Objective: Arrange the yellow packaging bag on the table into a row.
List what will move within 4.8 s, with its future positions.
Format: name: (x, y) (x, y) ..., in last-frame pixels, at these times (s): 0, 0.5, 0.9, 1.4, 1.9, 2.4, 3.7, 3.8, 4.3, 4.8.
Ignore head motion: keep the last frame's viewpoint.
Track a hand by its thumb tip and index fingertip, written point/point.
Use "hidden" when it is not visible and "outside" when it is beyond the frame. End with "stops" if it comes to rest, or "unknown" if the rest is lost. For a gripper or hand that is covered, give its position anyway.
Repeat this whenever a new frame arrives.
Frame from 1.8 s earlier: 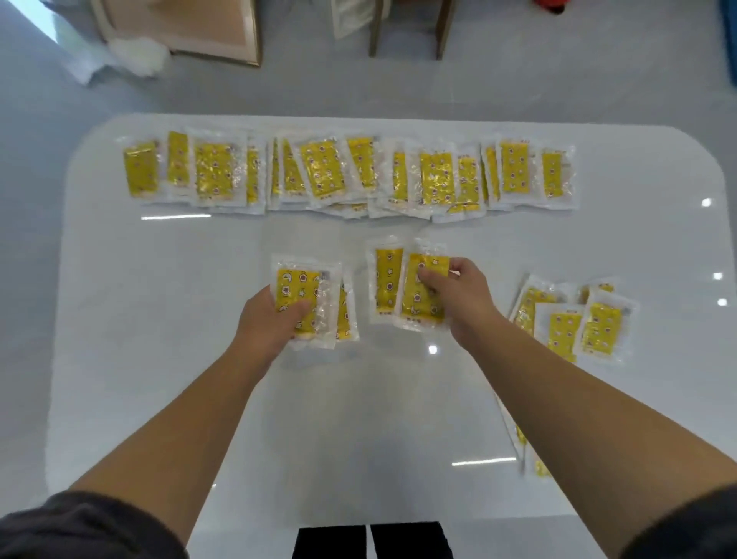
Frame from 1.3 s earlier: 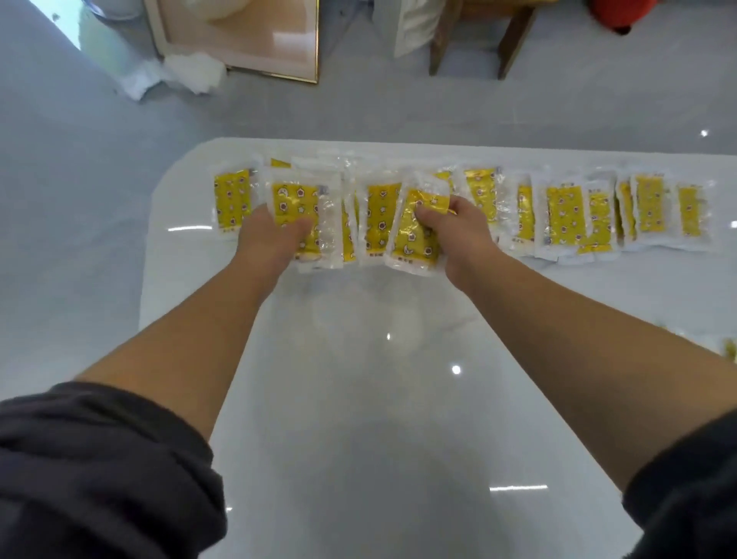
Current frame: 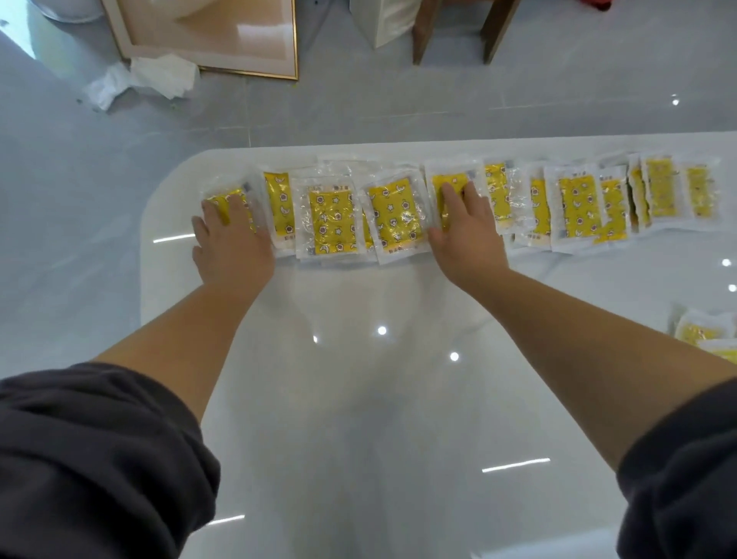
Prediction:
yellow packaging bag: (229, 210) (244, 225) (244, 225) (244, 225) hidden hidden hidden hidden hidden hidden
yellow packaging bag: (734, 376) (734, 376) (734, 376) (734, 376) (733, 373) (701, 374) (611, 187) (587, 189) (577, 197) (595, 196)
yellow packaging bag: (694, 349) (694, 349) (694, 349) (694, 349) (692, 336) (669, 350) (592, 158) (569, 158) (529, 178) (552, 189)
yellow packaging bag: outside outside outside outside outside outside (718, 163) (677, 163) (676, 166) (689, 181)
yellow packaging bag: hidden hidden hidden hidden hidden outside (686, 175) (648, 177) (641, 184) (643, 188)
left hand: (256, 225)/(232, 197) (478, 407)/(471, 350) (499, 405)/(496, 350) (648, 406)/(613, 370) (721, 366)/(665, 343) (682, 366)/(671, 367) (622, 187)/(607, 172) (599, 182)/(579, 172) (554, 165)/(525, 188) (581, 230)/(553, 210)
right hand: (434, 222)/(448, 180) (544, 394)/(547, 334) (617, 395)/(589, 349) (734, 370)/outside outside outside (718, 175)/(690, 166) (677, 173)/(665, 166) (682, 165)/(680, 162) (734, 229)/(732, 206)

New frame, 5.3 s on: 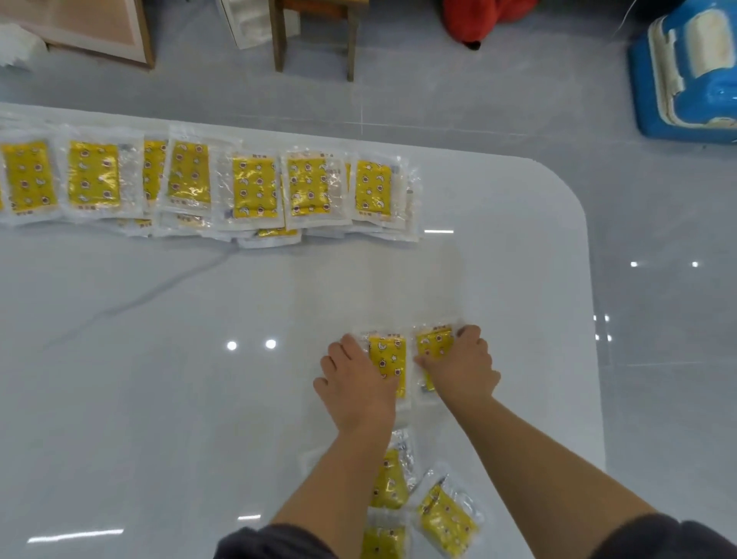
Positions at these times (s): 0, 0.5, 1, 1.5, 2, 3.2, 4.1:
yellow packaging bag: (387, 363) (395, 358) (384, 354) (361, 412) (316, 495) (297, 412) (7, 155)
yellow packaging bag: (436, 352) (438, 357) (439, 363) (431, 415) (444, 478) (459, 418) (160, 157)
yellow packaging bag: (341, 485) (341, 485) (341, 485) (341, 485) (341, 485) (315, 427) (74, 174)
yellow packaging bag: (448, 520) (448, 520) (448, 520) (448, 520) (448, 520) (430, 453) (123, 177)
left hand: (396, 371)/(348, 341) (394, 364)/(366, 348) (390, 356)/(378, 352) (357, 421)/(346, 419) (306, 504)/(298, 501) (292, 432)/(283, 425) (0, 152)/outside
right hand: (417, 354)/(462, 338) (424, 356)/(444, 347) (430, 360)/(442, 356) (424, 406)/(434, 411) (437, 464)/(453, 471) (450, 406)/(454, 405) (132, 136)/(182, 150)

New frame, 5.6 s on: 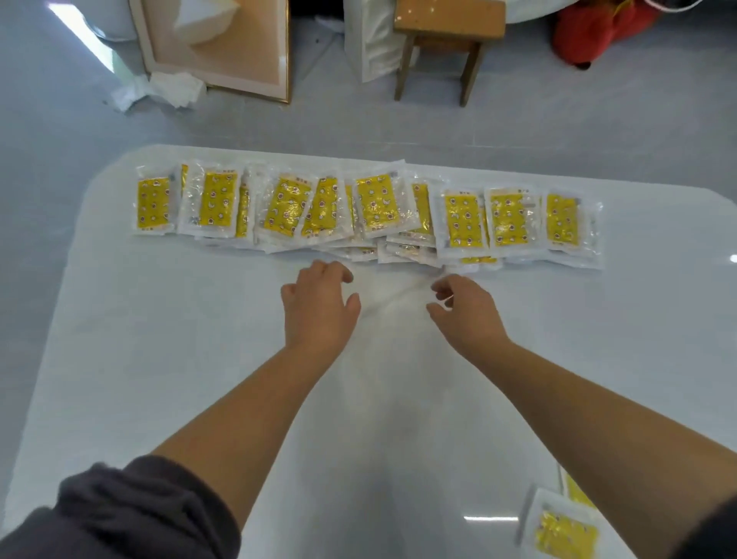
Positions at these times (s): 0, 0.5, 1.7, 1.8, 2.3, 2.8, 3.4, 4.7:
yellow packaging bag: (578, 490) (586, 481) (520, 385) (482, 359) (309, 250) (296, 195) stops
yellow packaging bag: (565, 536) (565, 536) (444, 397) (405, 366) (222, 244) (238, 192) (243, 197) (243, 197)
left hand: (354, 288)/(349, 274) (548, 488)/(524, 452) (425, 407)/(438, 405) (388, 377)/(398, 372) (199, 250)/(201, 239) (215, 193)/(205, 186) (349, 338)/(331, 293) (571, 384)/(558, 304)
right hand: (431, 303)/(433, 288) (586, 471)/(598, 424) (529, 394)/(522, 375) (489, 367)/(485, 351) (319, 246)/(320, 236) (314, 196)/(318, 186) (415, 334)/(413, 295) (640, 377)/(613, 306)

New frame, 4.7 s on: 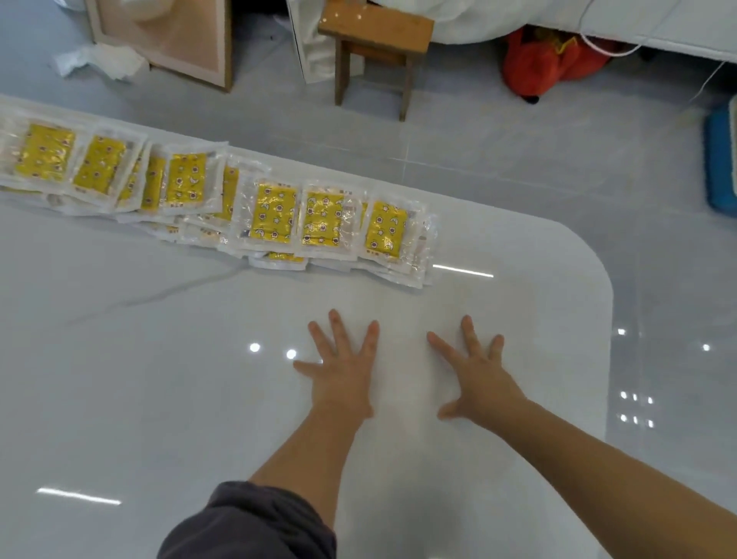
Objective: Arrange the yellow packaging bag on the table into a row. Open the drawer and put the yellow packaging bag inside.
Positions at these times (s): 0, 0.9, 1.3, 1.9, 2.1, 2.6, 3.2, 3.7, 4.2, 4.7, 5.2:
white drawer with wood-grain bottom: hidden hidden hidden hidden hidden (308, 160) (283, 169) (294, 122) (305, 99) (307, 86) (302, 92)
left hand: (370, 409)/(371, 319) (484, 367)/(454, 291) (479, 369)/(448, 287) (452, 238)/(433, 237) (393, 173)/(350, 161) (338, 184)/(249, 154) (336, 185)/(247, 156) (319, 186)/(247, 151) (319, 182)/(250, 149) (331, 168)/(288, 133) (386, 232)/(371, 292)
right hand: (439, 412)/(429, 331) (523, 338)/(478, 273) (567, 275)/(499, 253) (496, 191)/(472, 190) (455, 153)/(436, 158) (361, 153)/(353, 159) (280, 187)/(286, 201) (283, 138)/(278, 132) (316, 104)/(294, 110) (328, 103)/(299, 79) (380, 181)/(379, 189)

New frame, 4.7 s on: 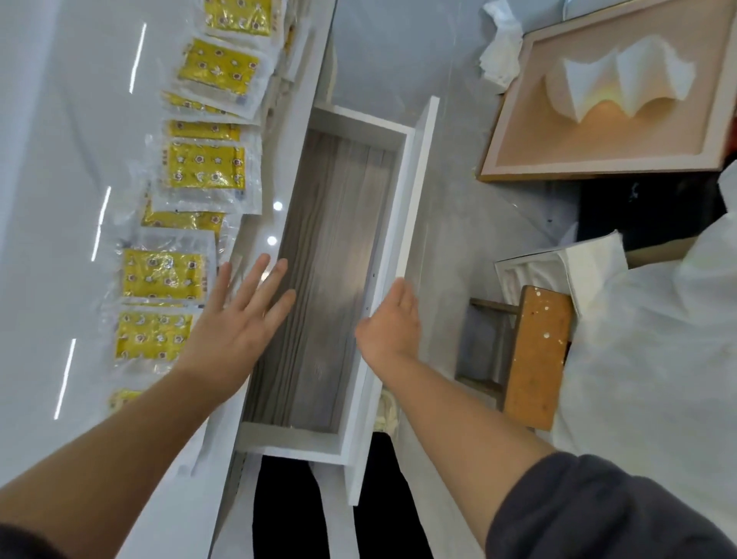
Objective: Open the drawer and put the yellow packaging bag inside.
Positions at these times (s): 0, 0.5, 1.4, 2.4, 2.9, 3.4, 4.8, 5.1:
yellow packaging bag: (127, 400) (127, 400) (74, 487) (197, 448) (241, 424) (261, 418) (334, 317) (322, 325)
yellow packaging bag: hidden hidden hidden (188, 518) (194, 479) (216, 464) (335, 350) (330, 351)
yellow packaging bag: hidden hidden (21, 485) (21, 485) (102, 454) (93, 451) (296, 413) (299, 400)
yellow packaging bag: hidden hidden hidden hidden (160, 396) (163, 401) (327, 396) (324, 384)
left hand: (251, 334)/(290, 280) (162, 410)/(84, 393) (97, 453)/(61, 466) (171, 434)/(190, 424) (146, 431)/(125, 461) (142, 418)/(155, 441) (306, 412)/(299, 426) (317, 404)/(309, 408)
right hand: (368, 319)/(403, 279) (227, 401)/(236, 394) (198, 438)/(204, 411) (201, 467)/(218, 442) (227, 443)/(238, 425) (247, 435)/(254, 417) (343, 330)/(348, 324) (336, 333)/(338, 329)

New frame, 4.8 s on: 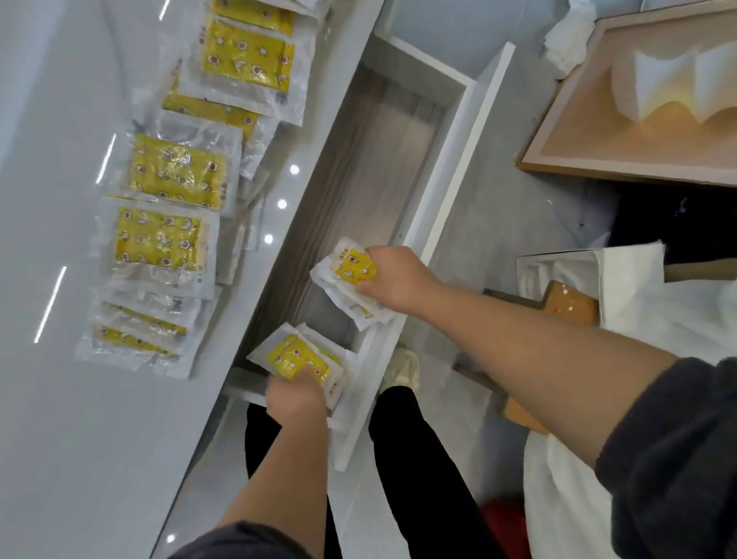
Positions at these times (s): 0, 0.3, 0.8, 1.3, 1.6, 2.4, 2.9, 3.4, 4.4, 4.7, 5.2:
yellow packaging bag: (356, 266) (338, 276) (334, 275) (324, 288) (331, 268) (361, 212) (361, 201) (372, 202) (364, 204) stops
yellow packaging bag: (351, 302) (342, 305) (339, 304) (331, 318) (331, 306) (350, 252) stops
yellow packaging bag: (297, 361) (298, 354) (313, 350) (308, 355) (303, 346) (337, 297) (354, 301) (343, 303) stops
left hand: (303, 367)/(292, 381) (314, 363)/(303, 367) (300, 364)/(271, 333) (279, 353)/(276, 355) (279, 344)/(276, 350) (322, 289)/(301, 277) (339, 287)/(354, 237) (316, 323)/(341, 269) (303, 310)/(319, 278) (143, 326)/(127, 311) (119, 306)/(114, 330)
right hand: (361, 284)/(367, 279) (350, 289)/(353, 285) (341, 292)/(348, 283) (339, 297)/(327, 285) (349, 275)/(331, 253) (358, 204)/(360, 198) (384, 226)/(348, 189) (384, 246)/(339, 201) (354, 250)/(342, 216) (274, 302)/(275, 295) (185, 338)/(204, 333)

